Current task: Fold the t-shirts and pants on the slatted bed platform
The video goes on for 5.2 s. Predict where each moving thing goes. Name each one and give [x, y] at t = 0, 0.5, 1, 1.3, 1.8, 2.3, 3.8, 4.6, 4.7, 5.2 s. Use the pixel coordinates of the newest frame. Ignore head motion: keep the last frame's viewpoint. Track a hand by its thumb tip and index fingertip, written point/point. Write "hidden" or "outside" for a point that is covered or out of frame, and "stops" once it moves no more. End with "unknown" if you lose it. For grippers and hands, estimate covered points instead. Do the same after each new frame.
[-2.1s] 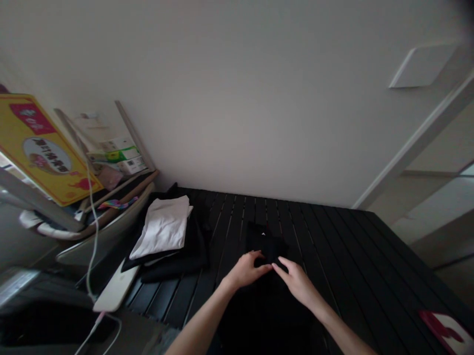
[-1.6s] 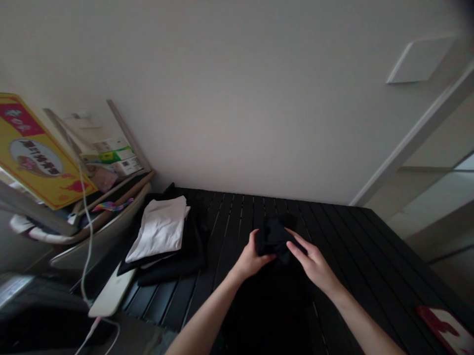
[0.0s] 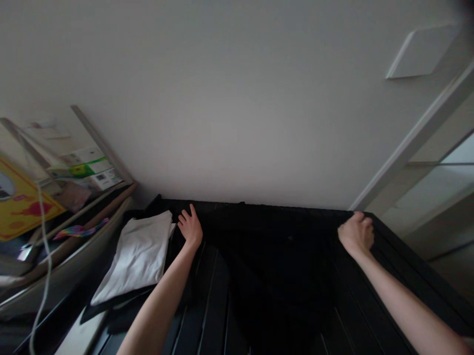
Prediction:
black t-shirt: [274, 261] [264, 260] [262, 274] [261, 281] [261, 276] [258, 279] [267, 327] [268, 298] [270, 297] [268, 290]
stack of folded black clothes: [150, 302] [150, 302] [150, 302] [150, 302] [128, 298] [135, 290] stops
left hand: [193, 218]/[193, 206] [262, 291]/[268, 276] [206, 324]/[218, 312] [190, 321]/[201, 300] [179, 281]/[174, 270] [183, 304]/[191, 284] outside [215, 253]/[213, 242] [216, 244]/[213, 235] [208, 237]/[196, 228]
right hand: [347, 221]/[358, 214] [278, 277]/[270, 269] [317, 323]/[299, 319] [357, 302]/[352, 295] [339, 337]/[322, 315] [318, 342]/[303, 336] outside/[354, 354] [332, 257]/[340, 253] [313, 251]/[313, 239] [313, 238]/[326, 232]

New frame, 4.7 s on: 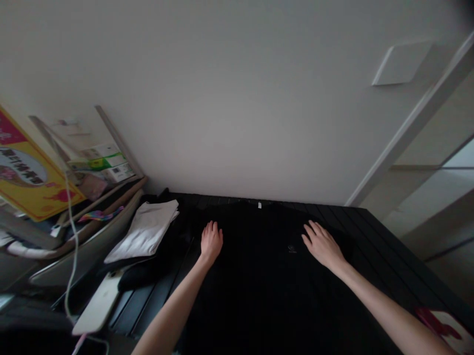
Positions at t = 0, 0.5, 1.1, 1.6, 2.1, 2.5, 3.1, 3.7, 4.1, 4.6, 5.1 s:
black t-shirt: [267, 276] [266, 272] [257, 268] [277, 268] [277, 276] [280, 284] [289, 292] [290, 284] [264, 283] [260, 287] [261, 301]
left hand: [219, 230]/[217, 223] [212, 225]/[201, 217] [206, 210]/[203, 199] [275, 231]/[266, 205] [225, 283]/[225, 277] outside/[224, 345] outside [264, 302]/[259, 274] [256, 295]/[251, 270] [253, 292]/[247, 267] outside/[281, 323]
right hand: [306, 237]/[307, 228] [308, 228]/[320, 224] [261, 234]/[265, 221] unknown

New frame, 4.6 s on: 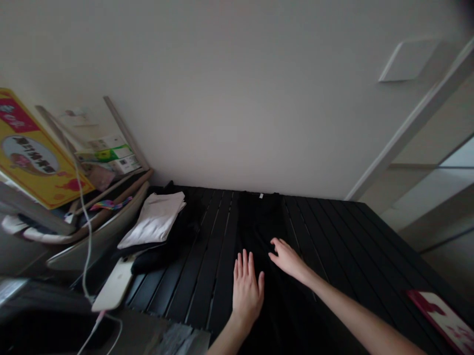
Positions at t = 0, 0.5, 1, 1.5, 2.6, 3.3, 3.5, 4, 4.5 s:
black t-shirt: [264, 271] [265, 278] [263, 289] [264, 281] [262, 280] [262, 280] [261, 257] [260, 250] [261, 220]
left hand: [259, 274]/[253, 253] [281, 326]/[286, 299] [233, 353]/[244, 344] [261, 291]/[262, 290] [235, 255]/[246, 242] [235, 350]/[260, 347] [236, 286]/[242, 275] [245, 260]/[238, 244] [245, 199]/[233, 183]
right hand: [272, 253]/[269, 244] [313, 310]/[305, 294] outside/[287, 344] outside [321, 354]/[292, 309] outside [301, 282]/[289, 271] [280, 261]/[283, 246] [278, 196]/[281, 186]

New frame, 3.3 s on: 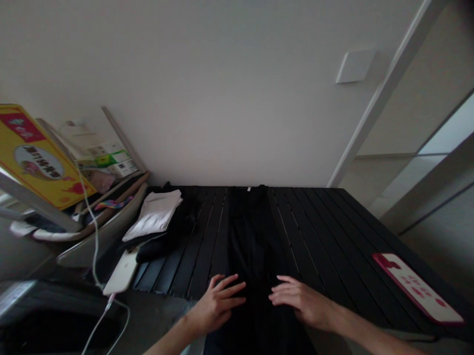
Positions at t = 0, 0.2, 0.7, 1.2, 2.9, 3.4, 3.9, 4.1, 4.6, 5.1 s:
black t-shirt: [253, 259] [252, 240] [252, 236] [251, 207] [325, 202] [336, 214] stops
white t-shirt: [156, 214] [156, 214] [156, 214] [156, 214] [156, 214] [156, 214] [156, 214] [155, 213] [157, 206] [254, 238]
left hand: [228, 307]/[248, 302] [228, 259]/[233, 252] [236, 242]/[231, 230] [234, 190]/[223, 177] [312, 204]/[299, 183] [281, 225]/[280, 211] [221, 216]/[218, 209] [189, 215]/[186, 208] [172, 206]/[174, 206] [221, 180]/[221, 180]
right hand: [290, 312]/[270, 307] [280, 250]/[272, 245] [266, 239]/[269, 228] [262, 185]/[265, 176] [343, 181]/[343, 180] [289, 218]/[291, 209] [280, 224]/[284, 215] stops

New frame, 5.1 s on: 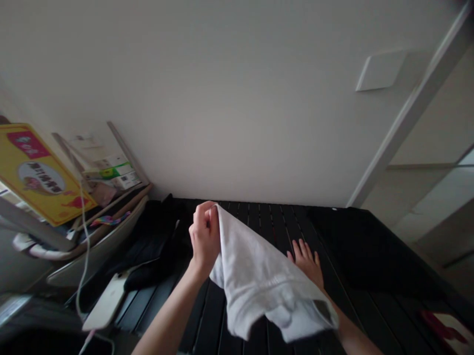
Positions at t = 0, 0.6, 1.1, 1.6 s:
white t-shirt: [256, 281] [254, 279] [252, 273] [269, 248]
left hand: [214, 210]/[216, 208] [237, 243]/[236, 238] [228, 235]/[230, 235] [202, 216]/[203, 218]
right hand: [291, 254]/[295, 242] [291, 252]/[296, 242] [278, 279]/[273, 272] [314, 217]/[308, 218]

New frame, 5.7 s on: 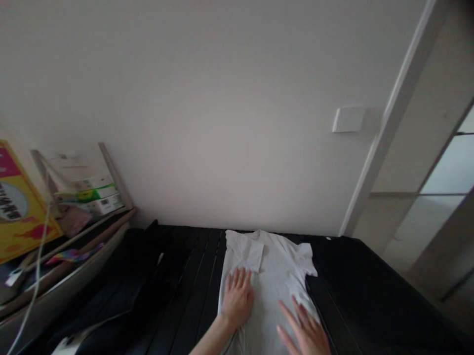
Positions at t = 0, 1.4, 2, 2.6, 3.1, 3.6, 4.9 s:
white t-shirt: [268, 291] [252, 319] [260, 342] [249, 334] [248, 346] [249, 333] outside
left hand: [251, 296]/[252, 274] [239, 292]/[232, 271] [246, 306]/[243, 279] outside outside [241, 268]/[240, 255] outside

